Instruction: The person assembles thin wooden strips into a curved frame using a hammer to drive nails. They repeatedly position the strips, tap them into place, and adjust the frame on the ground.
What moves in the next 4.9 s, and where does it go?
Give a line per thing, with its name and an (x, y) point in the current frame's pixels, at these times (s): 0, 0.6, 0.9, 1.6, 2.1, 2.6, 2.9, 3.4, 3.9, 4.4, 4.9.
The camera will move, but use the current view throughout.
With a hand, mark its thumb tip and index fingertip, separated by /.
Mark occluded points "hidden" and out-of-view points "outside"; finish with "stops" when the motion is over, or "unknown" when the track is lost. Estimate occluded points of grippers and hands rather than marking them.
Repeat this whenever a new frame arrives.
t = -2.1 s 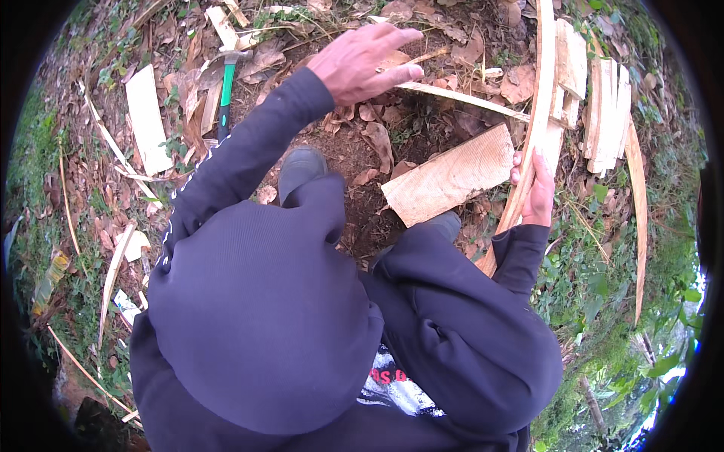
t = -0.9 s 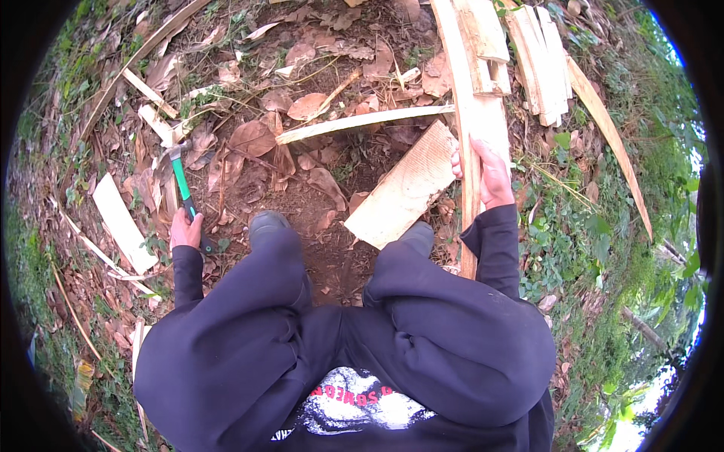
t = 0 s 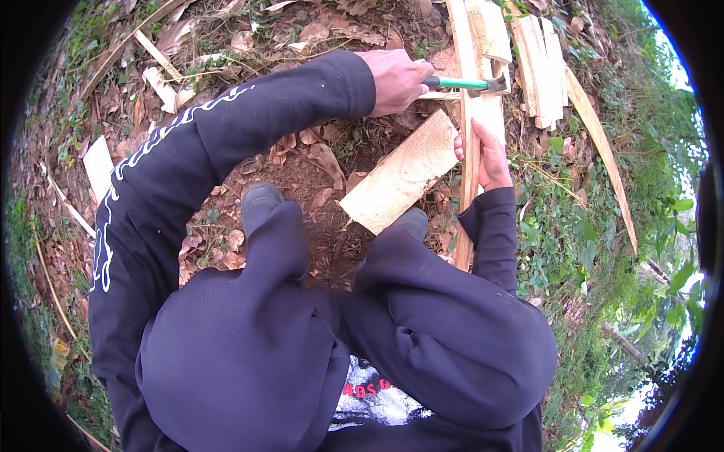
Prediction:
green-handled claw hammer: (455, 84) (469, 74) (498, 70) (476, 76) (453, 95) (490, 74) (485, 69) (452, 91) (489, 74) (450, 101) (508, 82)
left hand: (434, 87)/(428, 75) (434, 85)/(431, 73) (450, 82)/(446, 70) (436, 90)/(433, 79) (423, 102)/(422, 91) (445, 95)/(444, 80) (439, 91)/(440, 78) (430, 95)/(426, 84) (444, 90)/(436, 78) (424, 110)/(420, 96) (454, 98)/(450, 84)

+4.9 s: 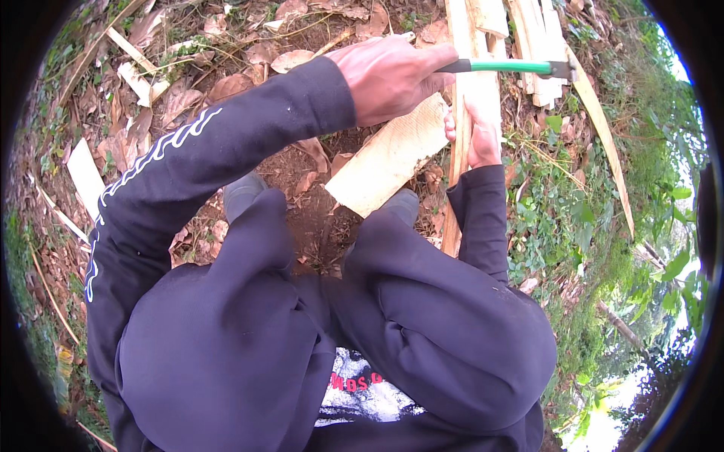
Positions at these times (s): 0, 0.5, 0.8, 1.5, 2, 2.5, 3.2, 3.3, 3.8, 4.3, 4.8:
green-handled claw hammer: (498, 66) (452, 71) (447, 59) (442, 72) (487, 33) (458, 48) (500, 59) (498, 52) (485, 58) (456, 55) (501, 57)
wooden frame of long strip with cross boards: (463, 81) (458, 83) (460, 76) (457, 90) (461, 64) (459, 74) (453, 98) (456, 82) (458, 79) (461, 73) (450, 105)
left hand: (435, 85)/(430, 69) (422, 79)/(415, 64) (418, 68)/(413, 57) (411, 76)/(402, 64) (425, 57)/(419, 43) (418, 57)/(413, 45) (440, 74)/(437, 64) (445, 69)/(444, 57) (442, 68)/(435, 56) (443, 59)/(423, 54) (454, 74)/(430, 67)

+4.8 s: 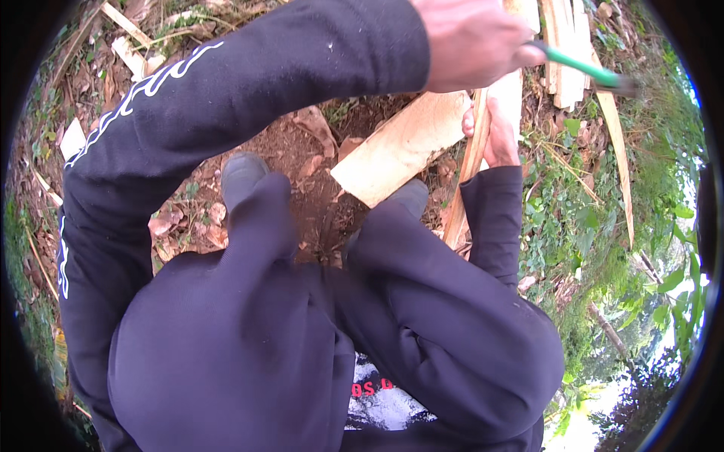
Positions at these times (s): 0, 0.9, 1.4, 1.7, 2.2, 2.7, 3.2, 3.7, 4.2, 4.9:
green-handled claw hammer: (571, 63) (526, 37) (393, 12) (381, 1) outside (588, 54) (574, 7) (489, 9) (525, 3) (553, 3)
wooden frame of long strip with cross boards: (483, 96) (482, 62) (477, 58) (474, 58) (489, 62) (507, 64) (494, 57) (482, 57) (473, 80) (467, 100)
left hand: (512, 70)/(481, 54) (490, 50)/(450, 32) (326, 51)/(321, 30) (323, 35)/(312, 12) (357, 10)/outside (528, 34)/(507, 22) (515, 6)/outside (462, 15)/(445, 9) (466, 20)/(452, 12) (473, 19)/(452, 14)
right hand: (491, 96)/(470, 106) (487, 92)/(468, 104) (479, 95)/(457, 106) (475, 118)/(450, 130) (481, 163)/(458, 173) (510, 155)/(486, 155) (492, 143)/(471, 155) (477, 146)/(453, 165) (473, 143)/(446, 160) (465, 144)/(442, 161)

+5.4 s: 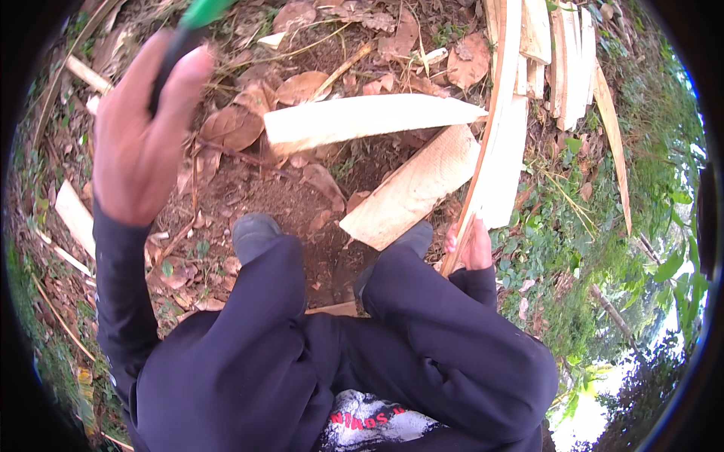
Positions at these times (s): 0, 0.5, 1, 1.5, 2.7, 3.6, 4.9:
green-handled claw hammer: (199, 16) (181, 64) (208, 58) hidden (147, 135) (627, 148) (609, 162)
wooden frame of long strip with cross boards: (498, 115) (495, 102) (483, 81) (609, 171) (563, 152) (574, 151) (549, 130)
left hand: (205, 63)/(203, 41) (187, 103)/(175, 103) (303, 105)/(303, 76) (470, 48)/outside (166, 235)/(161, 235) (645, 229)/(642, 212) (611, 175)/(604, 158)
right hand: (480, 214)/(456, 227) (471, 169)/(444, 182) (478, 191)/(462, 191) (618, 275)/(598, 233) (534, 265)/(519, 262) (552, 242)/(531, 255) (539, 226)/(521, 243)

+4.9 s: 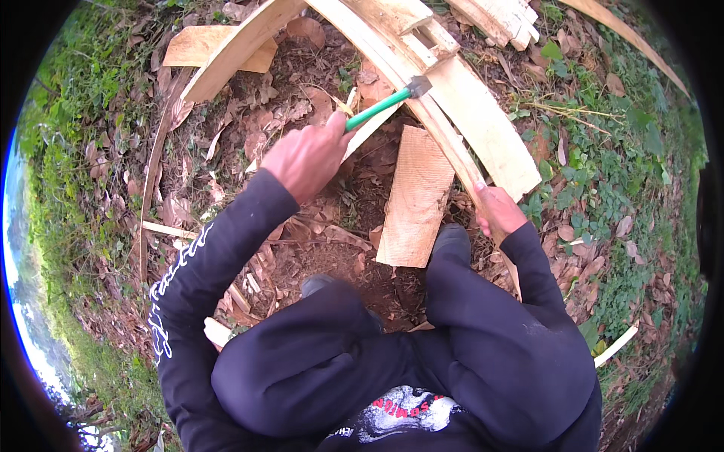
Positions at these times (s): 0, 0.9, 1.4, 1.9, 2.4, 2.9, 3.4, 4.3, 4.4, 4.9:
green-handled claw hammer: (376, 108) (386, 125) (386, 117) (351, 114) (353, 136) (366, 36) (423, 90) (414, 99) (377, 55) (403, 85)
wooden frame of long strip with cross boards: (416, 101) (421, 110) (418, 109) (416, 94) (423, 92) (429, 81) (426, 89) (416, 98) (416, 81) (424, 101)
left hand: (361, 127)/(342, 127) (371, 146)/(345, 150) (365, 143)/(343, 146) (351, 181)/(324, 157) (344, 182)/(322, 164) (376, 102)/(357, 108) (407, 104)/(381, 107) (401, 125)/(372, 129) (396, 110)/(369, 117) (405, 126)/(381, 128)
right hand: (478, 183)/(477, 209) (479, 197)/(478, 221) (475, 221)/(479, 216) (498, 236)/(507, 213) (506, 230)/(515, 205) (513, 221)/(521, 201) (514, 218)/(525, 201) (510, 216)/(518, 201) (510, 211)/(518, 194) (512, 219)/(520, 204)

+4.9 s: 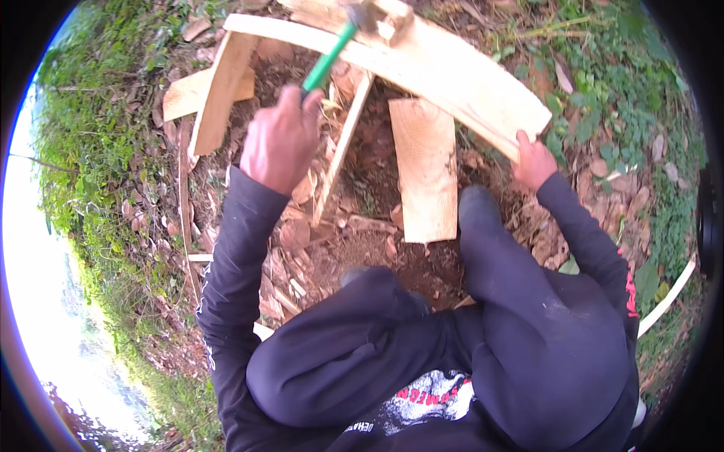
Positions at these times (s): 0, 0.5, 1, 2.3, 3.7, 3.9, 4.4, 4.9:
green-handled claw hammer: (328, 60) (344, 69) (334, 87) (255, 199) stops
wooden frame of long strip with cross boards: (376, 63) (372, 56) (361, 59) (349, 69) (329, 90) (320, 97) (318, 100) (353, 73)
left hand: (319, 99)/(303, 110) (321, 103)/(305, 116) (313, 116)/(301, 126) (291, 254)/(269, 230) (302, 265)/(293, 260) (322, 275)/(317, 271) (301, 258)/(276, 239) (308, 252)/(298, 250)
right hand: (517, 154)/(521, 135) (511, 146)/(515, 124) (506, 149)/(510, 128) (478, 188)/(479, 167) (448, 190)/(459, 150) (401, 149)/(405, 116) (361, 124)/(372, 117) (506, 187)/(513, 171)

